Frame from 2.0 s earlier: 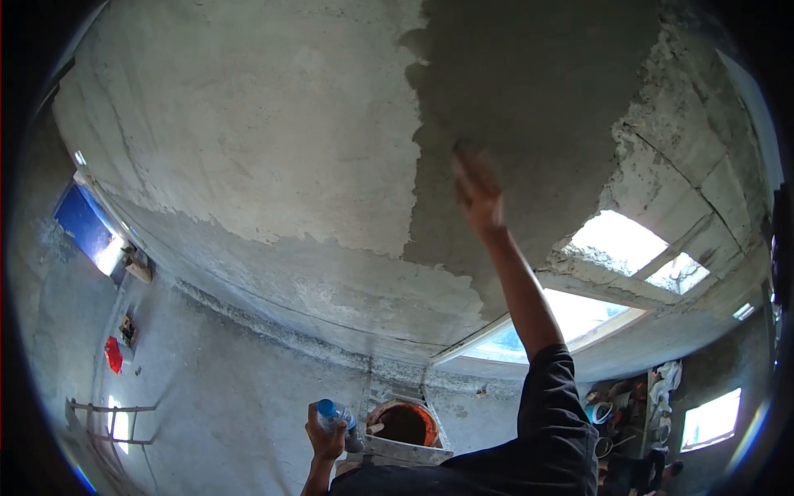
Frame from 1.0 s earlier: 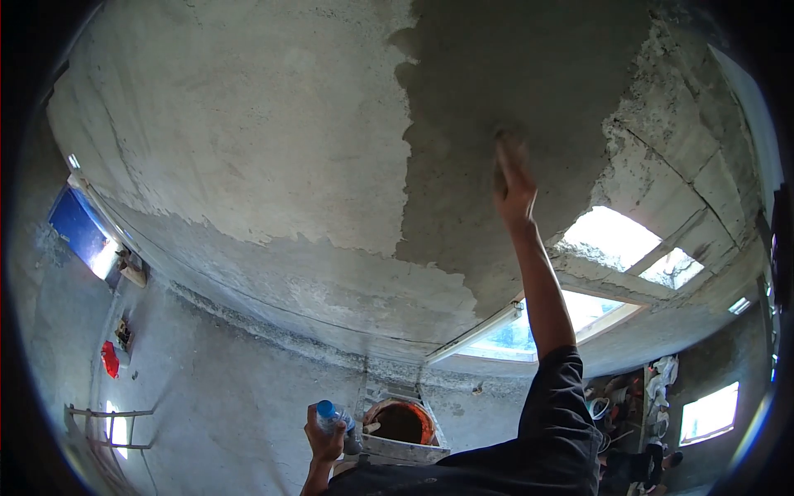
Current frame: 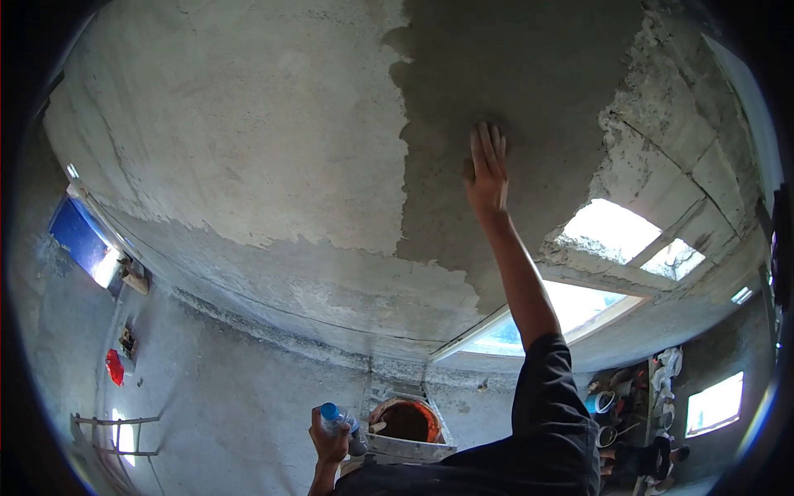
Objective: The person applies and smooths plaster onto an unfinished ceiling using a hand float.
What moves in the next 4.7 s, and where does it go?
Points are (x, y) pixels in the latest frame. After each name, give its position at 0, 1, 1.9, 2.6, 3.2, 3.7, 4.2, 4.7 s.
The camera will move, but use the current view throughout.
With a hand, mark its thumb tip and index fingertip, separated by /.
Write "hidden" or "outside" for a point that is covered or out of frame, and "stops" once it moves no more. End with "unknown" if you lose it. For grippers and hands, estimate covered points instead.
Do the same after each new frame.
clear plastic water bottle with blue cap: (341, 425) (333, 427) (340, 419) (388, 448) (421, 438) (405, 449) (397, 442) (398, 424)
small flat plaster smoothing pad (hand float): (484, 148) (512, 151) (400, 306) (428, 389) (493, 380) (450, 400) (438, 394) (479, 390)
left hand: (349, 426)/(332, 411) (338, 423)/(319, 414) (351, 412)/(334, 403) (435, 424)/(402, 420) (437, 439)/(421, 415) (443, 431)/(416, 416) (437, 422)/(408, 410) (418, 424)/(401, 406)
right hand: (472, 160)/(476, 132) (488, 156)/(502, 133) (400, 316)/(393, 300) (433, 386)/(432, 382) (499, 376)/(497, 369) (454, 396)/(451, 390) (443, 390)/(439, 386) (481, 380)/(483, 375)

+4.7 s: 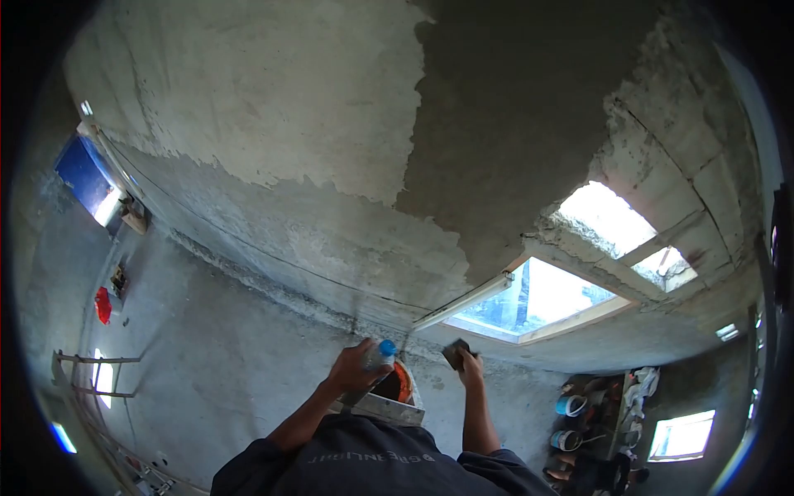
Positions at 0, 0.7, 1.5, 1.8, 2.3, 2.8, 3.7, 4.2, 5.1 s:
clear plastic water bottle with blue cap: (371, 366) (316, 345) stops
small flat plaster smoothing pad (hand float): (457, 355) (452, 87) (433, 114) (438, 95) (445, 79) (446, 86) (471, 90) (465, 94) (454, 111)
left hand: (390, 368)/(377, 349) (332, 347)/(317, 333) stops
right hand: (459, 345)/(462, 341) (444, 104)/(438, 80) (431, 128)/(419, 103) (432, 112)/(420, 83) (438, 101)/(424, 70) (436, 102)/(425, 77) (456, 109)/(453, 82) (445, 118)/(441, 90) (436, 132)/(431, 106)

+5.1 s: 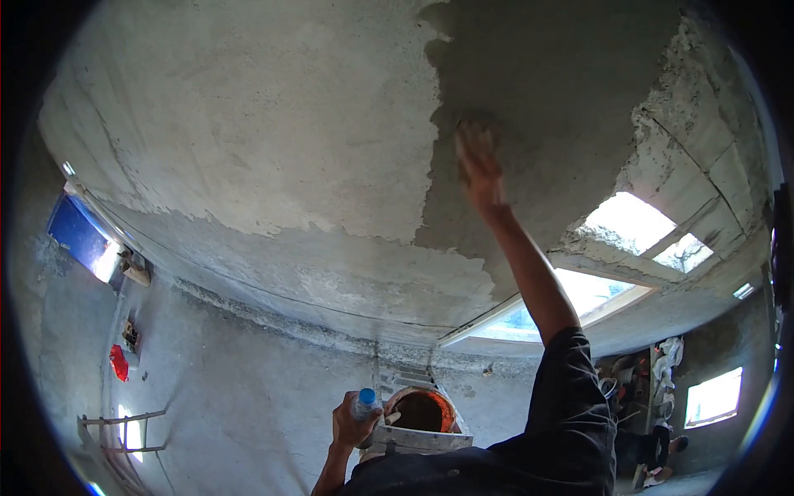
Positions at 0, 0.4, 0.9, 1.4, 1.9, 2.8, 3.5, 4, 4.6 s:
clear plastic water bottle with blue cap: (365, 407) (368, 405) (395, 433) (426, 420) (401, 412) (373, 400) (372, 402) (381, 404) (391, 402)
small flat plaster smoothing pad (hand float): (476, 141) (433, 269) (429, 385) (499, 374) (532, 196) (468, 156) (478, 186) (484, 188) (501, 184)
left hand: (384, 410)/(362, 396) (388, 407)/(367, 393) (435, 411)/(404, 408) (452, 411)/(431, 393) (419, 412)/(397, 397) (393, 403)/(372, 390) (393, 404)/(373, 391) (400, 406)/(379, 392) (409, 403)/(387, 390)
right hand: (458, 166)/(451, 139) (428, 281)/(422, 272) (434, 385)/(435, 383) (482, 368)/(486, 371) (525, 199)/(531, 185) (464, 171)/(455, 149) (473, 203)/(470, 175) (474, 205)/(469, 178) (493, 197)/(496, 173)

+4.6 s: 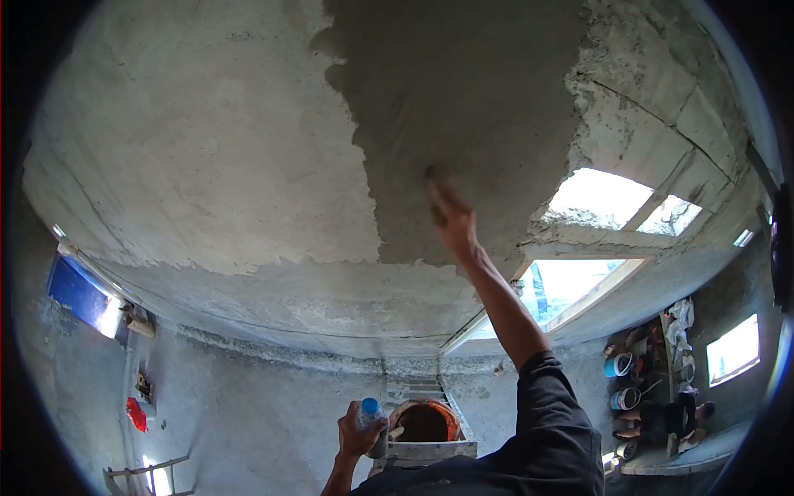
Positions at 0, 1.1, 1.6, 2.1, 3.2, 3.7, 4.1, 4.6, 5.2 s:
clear plastic water bottle with blue cap: (371, 419) (381, 423) (399, 452) (410, 433) (366, 423) (352, 416) (347, 413) (347, 417) (348, 423)
small flat plaster smoothing pad (hand float): (439, 190) (430, 286) (424, 394) (501, 370) outside outside outside outside outside
left hand: (388, 419)/(367, 407) (395, 406)/(375, 400) (429, 418)/(422, 427) (431, 418)/(416, 406) (382, 422)/(367, 411) (364, 414)/(345, 398) (358, 413)/(341, 397) (358, 416)/(344, 402) (358, 421)/(343, 408)
right hand: (435, 204)/(430, 180) (431, 296)/(422, 282) (422, 391)/(422, 388) (507, 368)/(507, 359) outside outside outside outside outside

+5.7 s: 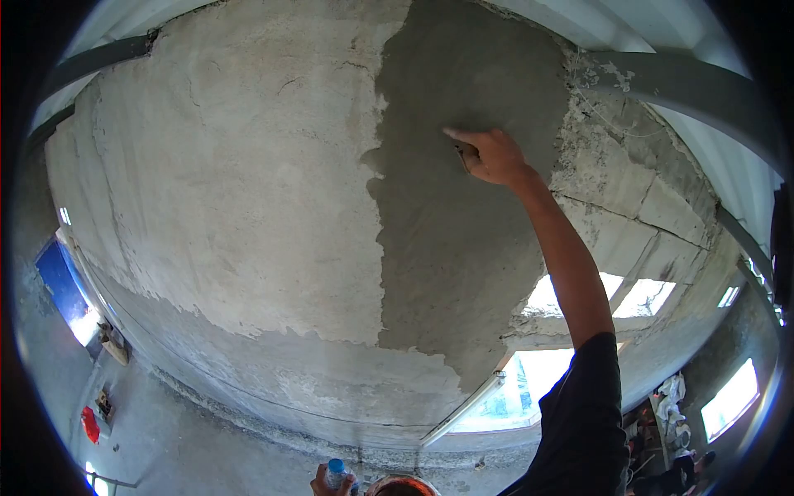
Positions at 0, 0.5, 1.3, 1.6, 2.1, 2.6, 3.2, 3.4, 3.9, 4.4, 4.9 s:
clear plastic water bottle with blue cap: (339, 476) (340, 477) (337, 473) (336, 468) (335, 461) (338, 462) (336, 460) (336, 461) (339, 463) stops
small flat plaster smoothing pad (hand float): (464, 150) (513, 92) (542, 83) (521, 44) (477, 29) (493, 49) (417, 59) (488, 41) (491, 42) (525, 53) (531, 75)
right hand: (472, 155)/(454, 130) (510, 92)/(511, 75) (528, 80)/(542, 64) (519, 54)/(516, 27) (472, 38)/(475, 14) (491, 61)/(481, 35) (415, 74)/(409, 52) (478, 47)/(483, 26) (489, 47)/(488, 27) (522, 66)/(525, 36) (524, 90)/(525, 58)

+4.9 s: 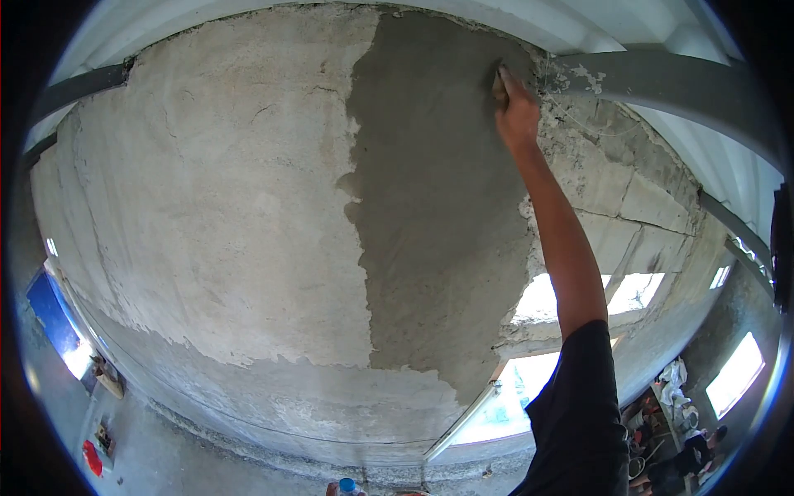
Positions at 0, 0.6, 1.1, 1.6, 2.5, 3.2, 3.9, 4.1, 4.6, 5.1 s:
clear plastic water bottle with blue cap: (347, 489) (347, 490) (347, 493) (346, 494) outside outside outside outside outside outside
small flat plaster smoothing pad (hand float): (501, 86) (484, 88) (492, 111) (449, 137) (408, 135) (349, 265) (334, 259) (475, 96) (364, 339) (418, 490)
left hand: outside/(354, 489) outside/(356, 491) outside/(339, 485) outside/(334, 486) outside/(348, 487) outside/(343, 488) outside outside outside outside/(377, 488)
right hand: (495, 102)/(494, 69) (490, 98)/(491, 71) (495, 120)/(491, 89) (453, 148)/(438, 121) (416, 151)/(400, 139) (374, 249)/(343, 242) (345, 254)/(326, 242) (460, 101)/(455, 86) (374, 328)/(364, 320) (417, 483)/(411, 483)

